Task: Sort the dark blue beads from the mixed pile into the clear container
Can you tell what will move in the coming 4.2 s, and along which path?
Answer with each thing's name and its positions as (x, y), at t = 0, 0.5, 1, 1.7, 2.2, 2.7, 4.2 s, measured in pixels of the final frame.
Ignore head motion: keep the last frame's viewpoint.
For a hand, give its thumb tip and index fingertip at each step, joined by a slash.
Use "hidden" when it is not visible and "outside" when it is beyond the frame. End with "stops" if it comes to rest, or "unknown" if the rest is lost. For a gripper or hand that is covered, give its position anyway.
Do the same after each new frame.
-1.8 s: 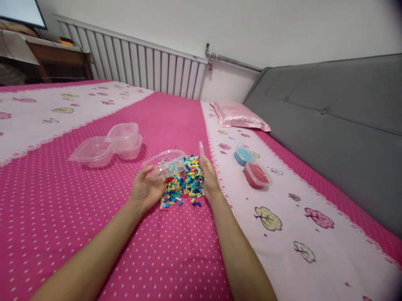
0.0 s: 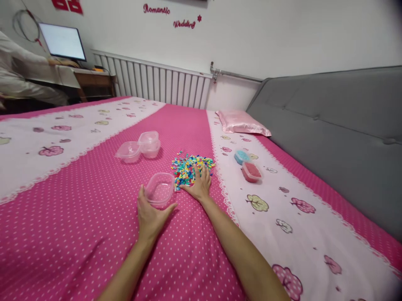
clear plastic container: (160, 190) (161, 183) (161, 179) stops
left hand: (175, 201)/(143, 184) (168, 191)/(159, 180) (169, 187)/(152, 175) (203, 202)/(194, 186) (205, 203)/(196, 189) (201, 198)/(196, 189) (191, 187)/(187, 186)
right hand: (181, 186)/(195, 165) (192, 179)/(191, 173) (178, 190)/(177, 180) (202, 174)/(196, 171) (198, 181)/(192, 174) (208, 178)/(202, 174) (204, 179)/(199, 178)

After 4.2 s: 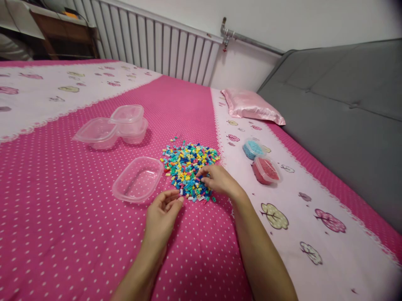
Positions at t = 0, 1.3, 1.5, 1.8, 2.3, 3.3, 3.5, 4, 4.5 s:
left hand: (185, 197)/(179, 192) (170, 190)/(185, 185) (165, 191)/(178, 186) (162, 191)/(174, 187) stops
right hand: (204, 179)/(197, 177) (196, 185)/(186, 179) (211, 170)/(204, 165) (211, 190)/(206, 185) (207, 196)/(202, 187) (211, 196)/(204, 191) (211, 192)/(202, 190) (210, 190)/(205, 188) (208, 181)/(203, 180)

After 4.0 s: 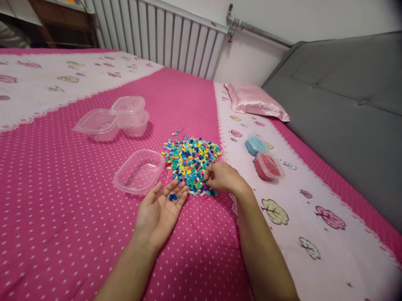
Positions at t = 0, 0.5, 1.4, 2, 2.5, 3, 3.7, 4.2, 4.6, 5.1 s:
right hand: (211, 184)/(206, 182) (209, 175)/(204, 174) (186, 191)/(177, 189) (189, 176)/(185, 171) (204, 193)/(203, 186) (207, 187)/(204, 182) (194, 186)/(188, 183) (201, 179)/(195, 173) (201, 175)/(198, 170) (190, 181)/(183, 173)

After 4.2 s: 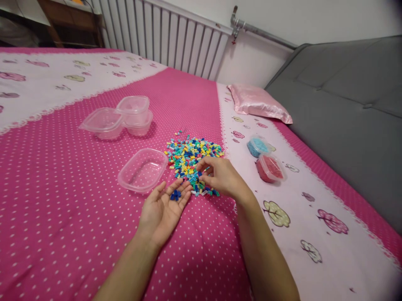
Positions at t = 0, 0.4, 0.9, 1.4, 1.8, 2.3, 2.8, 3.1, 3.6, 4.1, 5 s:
right hand: (203, 178)/(198, 173) (204, 175)/(201, 169) (193, 179)/(186, 172) (199, 188)/(200, 186) (201, 189)/(198, 187) (210, 175)/(207, 174) (194, 180)/(191, 178) (190, 179)/(188, 175) (203, 172)/(200, 172) (214, 180)/(208, 176) (207, 171)/(206, 169)

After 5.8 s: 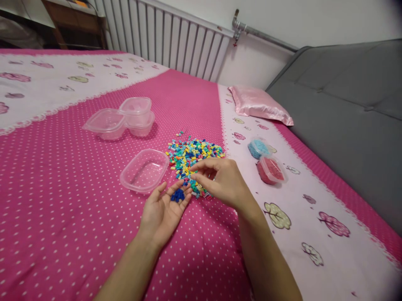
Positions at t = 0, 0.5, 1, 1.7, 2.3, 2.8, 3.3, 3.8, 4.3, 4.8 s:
handful of dark blue beads: (178, 196) (177, 195) (177, 196) (177, 195) (178, 195) (179, 199) (153, 187) (140, 165) (148, 170) (155, 175)
left hand: (170, 185)/(180, 180) (170, 186)/(180, 181) (169, 185)/(181, 182) (169, 185)/(181, 181) (170, 186)/(180, 182) (182, 191)/(188, 189) (159, 177)/(170, 181) (139, 153)/(148, 148) (190, 170)/(195, 167) (201, 207)/(192, 188)
right hand: (194, 174)/(190, 172) (206, 180)/(202, 178) (205, 184)/(199, 182) (203, 188)/(204, 182) (195, 185)/(190, 187) (195, 171)/(195, 168) (214, 166)/(213, 162) (220, 165)/(219, 161) (227, 172)/(224, 167) (218, 202)/(221, 195)

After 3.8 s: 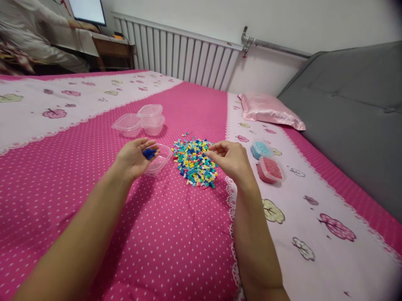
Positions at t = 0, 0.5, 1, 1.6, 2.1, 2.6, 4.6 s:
pile of mixed colored beads: (195, 161) (195, 161) (195, 161) (196, 159) (195, 160) (195, 159) (186, 151)
handful of dark blue beads: (149, 153) (154, 158) (159, 162) stops
left hand: (148, 142)/(154, 139) (180, 151)/(184, 149) (193, 189)/(187, 174) (192, 183)/(192, 169) (186, 178)/(182, 165) (190, 185)/(188, 166) (188, 184)/(191, 177)
right hand: (207, 153)/(209, 151) (217, 162)/(215, 159) (211, 190)/(213, 183) (198, 165)/(198, 158) (210, 161)/(206, 155) (212, 159)/(209, 152) (223, 165)/(221, 166)

